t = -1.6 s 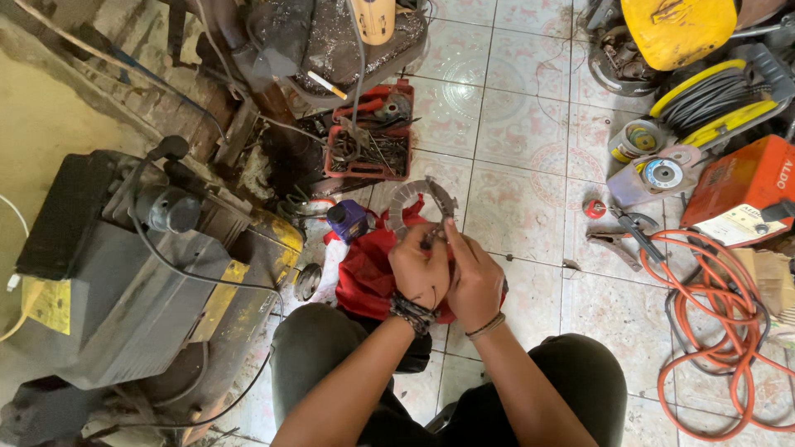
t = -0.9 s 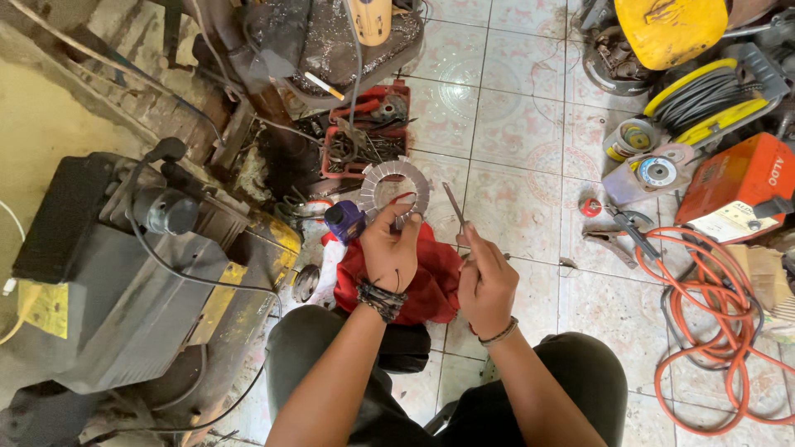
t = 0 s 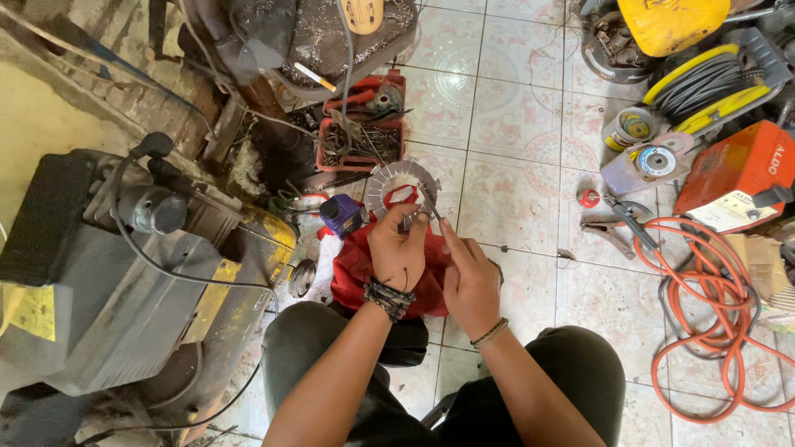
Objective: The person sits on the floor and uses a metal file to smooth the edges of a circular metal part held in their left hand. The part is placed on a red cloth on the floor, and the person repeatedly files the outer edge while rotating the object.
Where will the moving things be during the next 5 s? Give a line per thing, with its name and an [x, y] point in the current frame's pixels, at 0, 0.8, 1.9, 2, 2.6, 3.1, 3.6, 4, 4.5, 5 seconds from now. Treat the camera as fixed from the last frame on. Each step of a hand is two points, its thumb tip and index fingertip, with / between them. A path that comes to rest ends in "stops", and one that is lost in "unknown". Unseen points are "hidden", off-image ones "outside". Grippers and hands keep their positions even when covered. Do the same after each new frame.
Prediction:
grooved metal clutch plate ring: [402, 195] [405, 197] [381, 186] [381, 185] [391, 188] [410, 196] [382, 186] [404, 194] [408, 198] [415, 201]
thin flat metal file: [439, 216] [437, 216] [430, 218] [430, 218] [431, 215] [441, 212] [444, 214] [438, 219] [442, 216] [457, 224]
left hand: [421, 218]/[422, 213] [427, 218]/[431, 217] [401, 201]/[402, 197] [400, 202]/[402, 200] [413, 205]/[415, 204] [429, 213]/[430, 212] [405, 207]/[406, 203] [428, 225]/[423, 206] [430, 229]/[428, 211] [436, 231]/[435, 216]
right hand: [461, 261]/[444, 224] [454, 250]/[441, 219] [458, 264]/[439, 228] [458, 263]/[438, 228] [456, 257]/[435, 223] [459, 253]/[444, 217] [464, 261]/[450, 220] [451, 259]/[441, 221] [448, 259]/[443, 218] [455, 252]/[455, 210]

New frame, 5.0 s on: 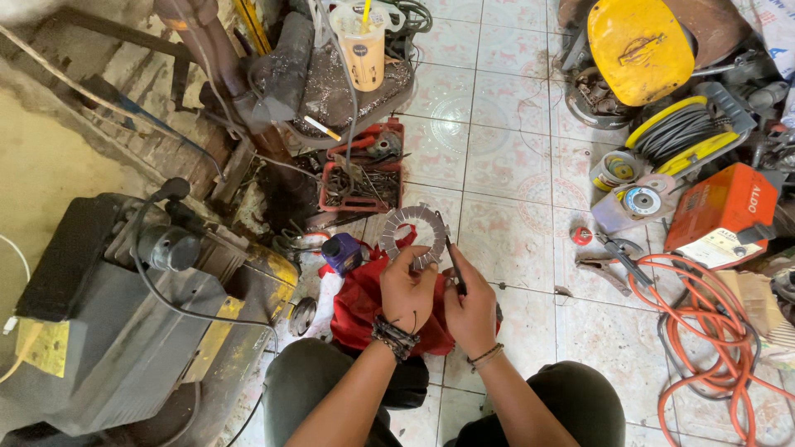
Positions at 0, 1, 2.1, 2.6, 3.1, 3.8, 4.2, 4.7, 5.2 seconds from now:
grooved metal clutch plate ring: [414, 238] [424, 245] [409, 239] [413, 235] [411, 234] [407, 234] [402, 233] [411, 240] [391, 232]
thin flat metal file: [453, 260] [457, 275] [457, 250] [460, 245] [451, 258] [443, 255] [433, 249] [434, 243] [427, 252]
left hand: [434, 266]/[432, 252] [442, 274]/[440, 260] [431, 267]/[428, 252] [434, 263]/[430, 248] [430, 259]/[427, 244] [424, 257]/[425, 246] [420, 254]/[420, 245] [429, 259]/[430, 255] [410, 252]/[413, 248]
right hand: [452, 286]/[451, 247] [449, 280]/[453, 247] [456, 278]/[460, 244] [464, 272]/[464, 240] [458, 278]/[449, 245] [452, 280]/[444, 248] [450, 285]/[439, 253] [457, 287]/[439, 251] [454, 293]/[433, 258]

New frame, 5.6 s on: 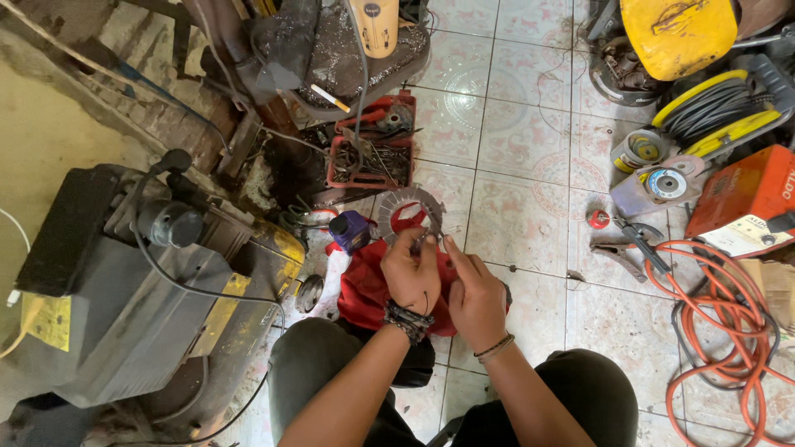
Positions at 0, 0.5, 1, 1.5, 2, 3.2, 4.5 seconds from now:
grooved metal clutch plate ring: [410, 219] [404, 216] [420, 223] [365, 196] [386, 204] [417, 226] [391, 205]
left hand: [427, 236]/[430, 232] [423, 234]/[426, 230] [436, 243]/[443, 241] [385, 214]/[391, 210] [406, 220]/[407, 214] [434, 243]/[439, 241] [405, 221]/[409, 214]
right hand: [465, 278]/[446, 241] [464, 278]/[445, 242] [464, 270]/[447, 236] [466, 294]/[447, 257] [466, 281]/[445, 247] [463, 268]/[444, 235] [465, 283]/[445, 246]

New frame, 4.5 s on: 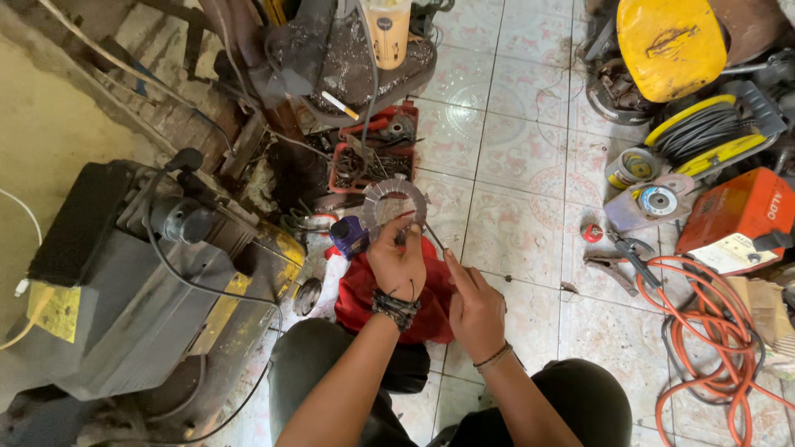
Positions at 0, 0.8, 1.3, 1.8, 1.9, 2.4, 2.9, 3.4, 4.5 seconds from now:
grooved metal clutch plate ring: [395, 211] [409, 220] [388, 208] [415, 225] [398, 213] [424, 229] [382, 205] [393, 211] [391, 207]
thin flat metal file: [440, 245] [441, 242] [439, 242] [442, 237] [436, 241] [448, 233] [435, 241] [438, 243] [457, 242]
left hand: [408, 227]/[411, 221] [424, 238]/[428, 237] [404, 223]/[408, 218] [432, 243]/[434, 240] [414, 229]/[415, 225] [441, 249]/[444, 248] [403, 222]/[405, 220] [411, 230]/[413, 227] [408, 225]/[413, 222]
right hand: [464, 289]/[446, 253] [463, 283]/[447, 250] [464, 285]/[445, 252] [462, 279]/[446, 244] [460, 284]/[441, 251] [465, 275]/[448, 238] [458, 285]/[440, 250] [463, 286]/[444, 252] [475, 286]/[463, 248]

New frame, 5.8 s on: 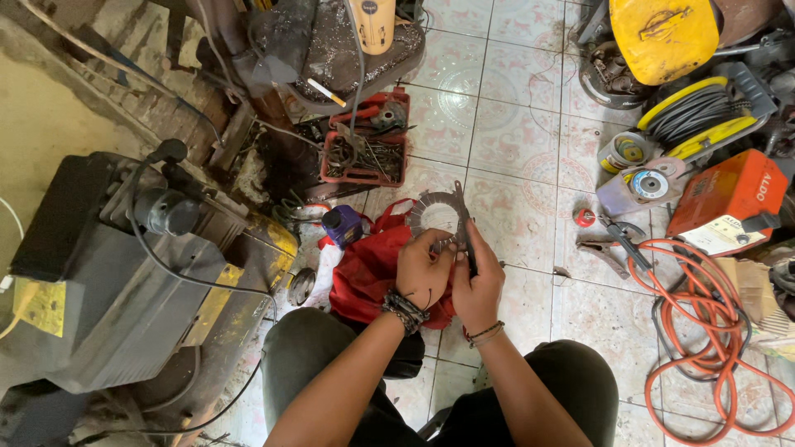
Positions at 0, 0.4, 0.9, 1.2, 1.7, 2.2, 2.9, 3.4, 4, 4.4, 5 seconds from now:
grooved metal clutch plate ring: [439, 223] [439, 224] [439, 223] [439, 223] [438, 223] [436, 221] [407, 208] [408, 210] [371, 199] [390, 201] [398, 206]
thin flat metal file: [465, 228] [465, 228] [465, 226] [465, 226] [464, 226] [464, 225] [439, 222] [438, 222] [428, 234] [433, 226] [433, 226]
left hand: [453, 244]/[453, 236] [452, 247]/[451, 237] [452, 248]/[451, 237] [451, 248]/[450, 237] [452, 248]/[452, 237] [451, 246]/[450, 237] [427, 230]/[426, 223] [432, 235]/[430, 228] [392, 213]/[390, 207] [409, 221]/[406, 213] [420, 226]/[418, 220]
right hand: [465, 253]/[471, 221] [465, 252]/[471, 220] [465, 252]/[470, 218] [465, 253]/[471, 219] [465, 252]/[470, 219] [464, 252]/[471, 218] [459, 264]/[445, 230] [459, 267]/[443, 231] [453, 273]/[432, 242] [458, 269]/[439, 235] [454, 266]/[437, 236]

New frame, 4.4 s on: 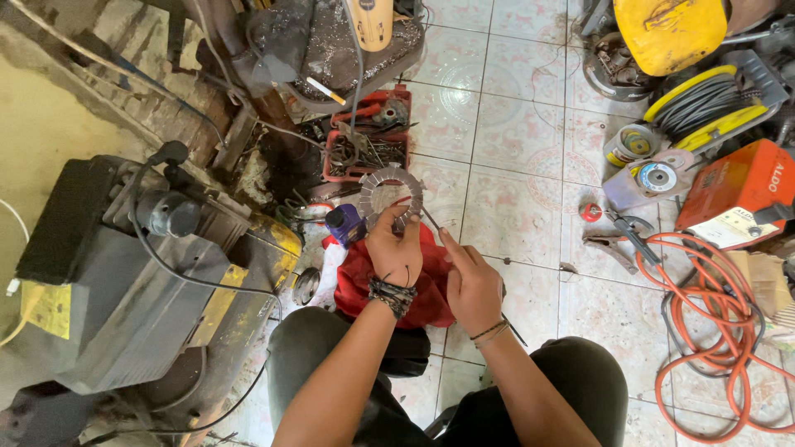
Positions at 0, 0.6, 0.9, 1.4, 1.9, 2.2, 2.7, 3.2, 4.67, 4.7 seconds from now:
grooved metal clutch plate ring: [391, 199] [399, 204] [396, 201] [418, 216] [368, 193] [374, 193] [389, 199] [388, 200] [404, 207] [409, 214]
left hand: [411, 219]/[408, 211] [422, 224]/[419, 218] [416, 221]/[414, 214] [437, 239]/[439, 231] [392, 210]/[388, 203] [396, 211]/[395, 203] [413, 222]/[409, 214] [407, 221]/[406, 215] [424, 232]/[424, 226] [430, 237]/[431, 232]

